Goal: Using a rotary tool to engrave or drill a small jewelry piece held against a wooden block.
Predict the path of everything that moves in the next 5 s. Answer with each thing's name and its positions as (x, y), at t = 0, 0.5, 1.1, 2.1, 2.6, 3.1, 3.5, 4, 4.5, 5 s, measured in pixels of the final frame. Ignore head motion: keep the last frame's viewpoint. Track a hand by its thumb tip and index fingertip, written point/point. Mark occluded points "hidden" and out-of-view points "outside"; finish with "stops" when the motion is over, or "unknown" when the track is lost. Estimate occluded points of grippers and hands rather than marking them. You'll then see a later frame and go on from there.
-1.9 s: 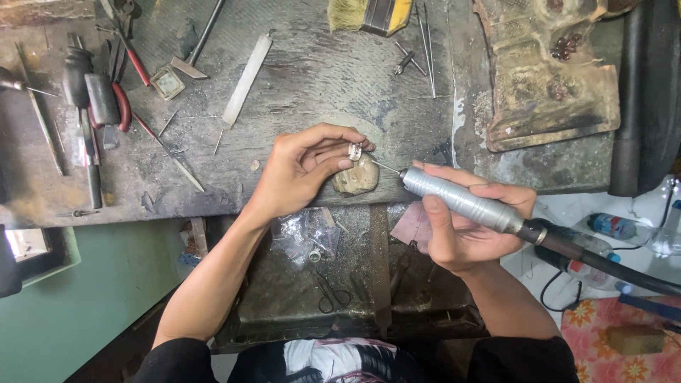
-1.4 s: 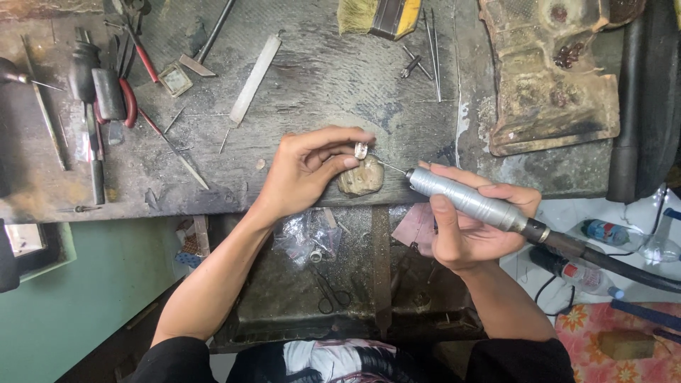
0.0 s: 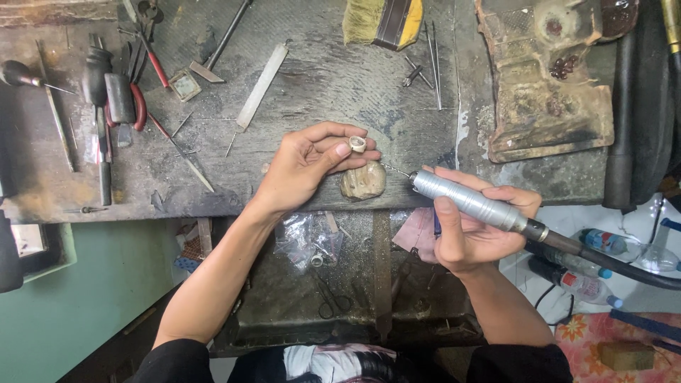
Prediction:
small silver ring: (358, 144) (359, 149) (361, 149) (370, 162) stops
silver rotary tool handpiece: (470, 201) (470, 201) (471, 198) (462, 195) (456, 205) (455, 206) (454, 204) (452, 207) (446, 206) (446, 209)
left hand: (349, 148)/(364, 135) (354, 156)/(362, 129) (359, 160)/(361, 125) (363, 165)/(372, 157) (365, 168)/(372, 164) (367, 167)/(373, 162) (367, 167)/(375, 164) (367, 167)/(370, 167) stops
right hand: (441, 197)/(488, 193) (432, 191)/(485, 193) (436, 190)/(483, 191) (436, 191)/(481, 191) (427, 201)/(473, 200) (426, 197)/(468, 197) (424, 197)/(465, 199) (420, 193)/(451, 188) (413, 195)/(444, 189) (412, 198)/(441, 191)

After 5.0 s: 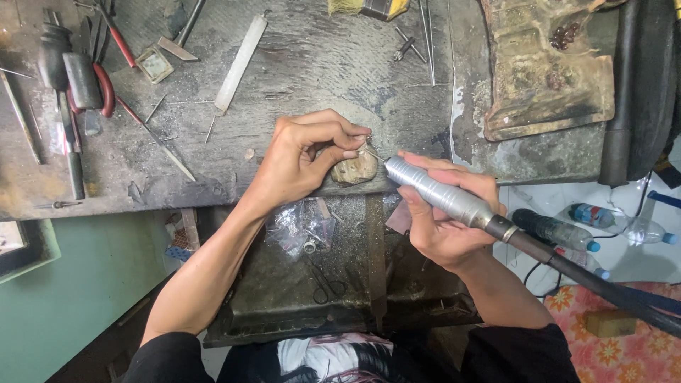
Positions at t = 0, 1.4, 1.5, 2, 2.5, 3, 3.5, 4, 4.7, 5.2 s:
silver rotary tool handpiece: (441, 193) (472, 189) (471, 189) (469, 187) (471, 185) (457, 187) (448, 190) (437, 195) (435, 195) (468, 200)
left hand: (360, 152)/(360, 152) (355, 151)/(352, 126) (354, 151)/(349, 128) (352, 151)/(346, 129) (353, 152)/(347, 128) (355, 154)/(364, 140) (360, 152)/(361, 148) (358, 149)/(354, 156) stops
right hand: (405, 182)/(436, 174) (447, 187)/(493, 186) (445, 185)/(490, 187) (444, 184)/(490, 184) (452, 184)/(494, 181) (437, 185)/(476, 181) (424, 188)/(466, 185) (403, 190)/(445, 187) (399, 188)/(440, 184) (438, 194)/(485, 191)

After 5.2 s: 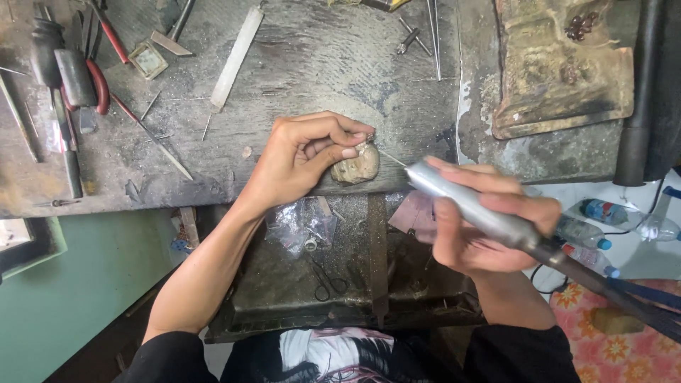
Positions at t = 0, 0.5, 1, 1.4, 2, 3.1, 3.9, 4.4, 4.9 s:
small silver ring: (363, 145) (362, 144) (363, 144) (363, 146) (364, 146) (351, 139) stops
silver rotary tool handpiece: (471, 205) (444, 205) (430, 209) (430, 206) (435, 202) (462, 200) (459, 197) stops
left hand: (358, 150)/(352, 155) (357, 148)/(353, 155) (352, 148)/(350, 154) (351, 148)/(349, 159) (354, 151)/(354, 155) (354, 152)/(349, 126) stops
right hand: (440, 198)/(490, 197) (413, 201)/(458, 201) (397, 205)/(441, 207) (396, 197)/(438, 194) (394, 191)/(443, 191) (433, 193)/(481, 196) (435, 192)/(480, 191) stops

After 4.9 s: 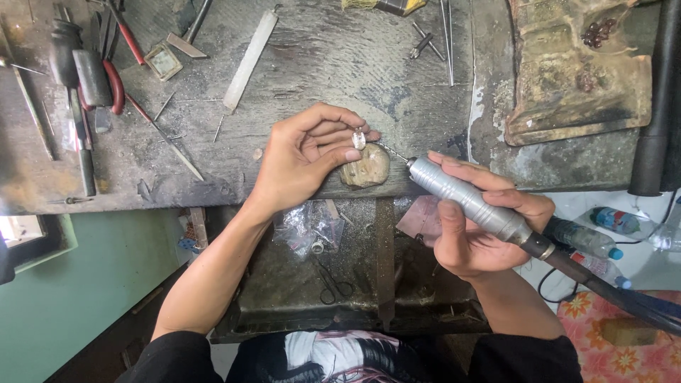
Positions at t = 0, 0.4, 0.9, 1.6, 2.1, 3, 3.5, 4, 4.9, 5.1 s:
small silver ring: (359, 140) (369, 148) (374, 149) (375, 148) (374, 149) (374, 148) (374, 150) (374, 151) (366, 142) (364, 142)
silver rotary tool handpiece: (469, 201) (470, 201) (458, 205) (441, 203) (450, 199) (458, 200) (452, 200) (452, 201) (477, 200) (473, 196)
left hand: (365, 156)/(360, 127) (361, 155)/(367, 150) (368, 152)/(358, 159) (357, 149)/(355, 159) (362, 150)/(362, 156) (362, 151)/(364, 157) (364, 152)/(360, 161) (363, 151)/(359, 160) (364, 156)/(368, 126) (364, 155)/(364, 128)
right hand: (450, 198)/(490, 198) (451, 201)/(494, 200) (434, 207)/(478, 203) (403, 195)/(451, 195) (414, 191)/(464, 187) (426, 195)/(475, 193) (412, 189)/(459, 187) (410, 188)/(456, 185) (443, 195)/(497, 195) (441, 195)/(494, 191)

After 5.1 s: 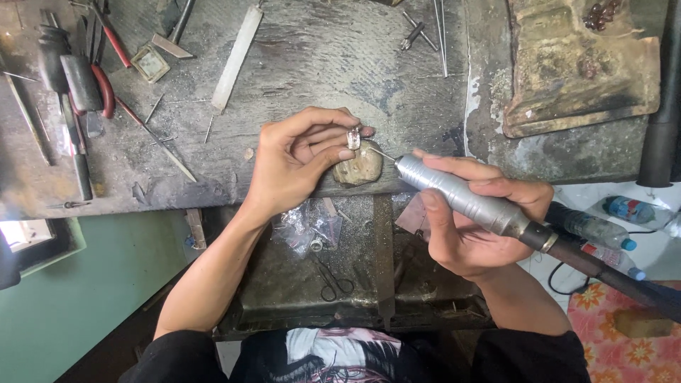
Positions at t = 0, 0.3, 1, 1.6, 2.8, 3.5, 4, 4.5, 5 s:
small silver ring: (353, 139) (355, 139) (364, 144) (365, 145) (361, 143) (344, 127) (344, 126) (348, 132) (362, 145)
silver rotary tool handpiece: (461, 195) (460, 193) (453, 196) (438, 193) (477, 206) (475, 202) (476, 198) (475, 198) (470, 191)
left hand: (354, 153)/(351, 125) (354, 153)/(354, 123) (353, 148)/(352, 156) (353, 147)/(349, 157) (354, 151)/(357, 133) (339, 132)/(348, 117) (336, 128)/(348, 119) (345, 141)/(354, 122) (358, 153)/(358, 148)
right hand: (428, 193)/(482, 189) (427, 192)/(479, 189) (424, 192)/(476, 194) (392, 182)/(455, 184) (437, 195)/(495, 196) (443, 194)/(496, 194) (446, 190)/(500, 190) (446, 189)/(499, 191) (438, 184)/(497, 185)

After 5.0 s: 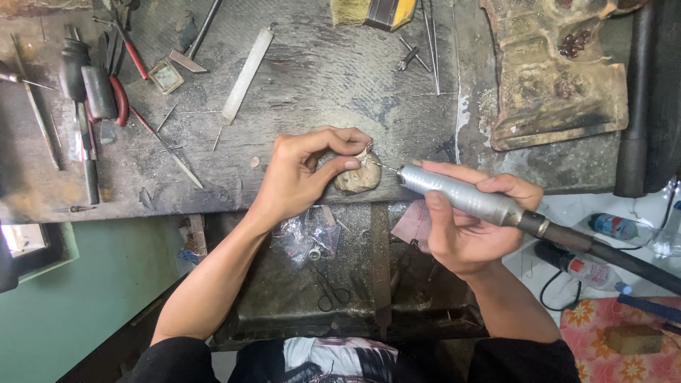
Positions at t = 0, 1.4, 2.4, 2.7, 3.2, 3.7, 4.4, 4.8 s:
silver rotary tool handpiece: (462, 195) (438, 200) (445, 193) (447, 191) (454, 195) (447, 199) (438, 201) (477, 217)
right hand: (433, 188)/(485, 189) (395, 190)/(425, 178) (402, 182)/(435, 173) (403, 181)/(432, 169) (407, 183)/(441, 170) (403, 183)/(432, 177) (391, 187)/(419, 176) (427, 199)/(463, 191)

